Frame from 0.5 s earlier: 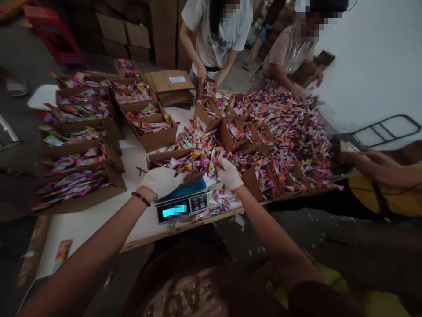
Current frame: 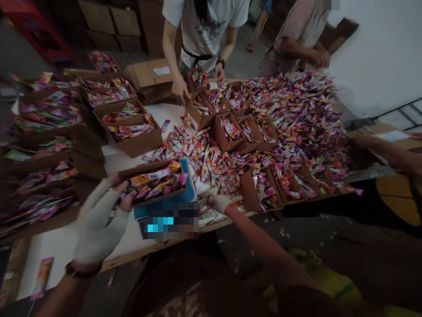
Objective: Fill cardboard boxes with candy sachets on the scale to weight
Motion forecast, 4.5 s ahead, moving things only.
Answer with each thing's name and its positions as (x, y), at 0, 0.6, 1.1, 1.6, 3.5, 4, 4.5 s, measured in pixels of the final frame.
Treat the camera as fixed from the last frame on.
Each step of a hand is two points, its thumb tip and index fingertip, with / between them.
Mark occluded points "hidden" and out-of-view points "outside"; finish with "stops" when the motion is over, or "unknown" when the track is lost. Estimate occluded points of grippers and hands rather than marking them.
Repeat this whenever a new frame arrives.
cardboard box of candy sachets: (152, 183) (152, 183) (152, 183) (152, 183) hidden (34, 210) (35, 211)
cardboard box of candy sachets: (260, 190) (260, 190) (260, 190) (260, 190) (153, 183) (153, 187) (153, 187)
handful of candy sachets: (206, 202) (212, 210) (163, 167) hidden hidden hidden hidden
left hand: (131, 195)/(131, 184) (96, 236)/(94, 232) (101, 232)/(104, 223) (105, 249)/(108, 240) unknown
right hand: (213, 207)/(207, 203) (221, 210)/(218, 208) (175, 176)/(168, 170) (202, 175)/(198, 170) (168, 197)/(162, 194) (221, 181)/(222, 166) (222, 176)/(218, 173)

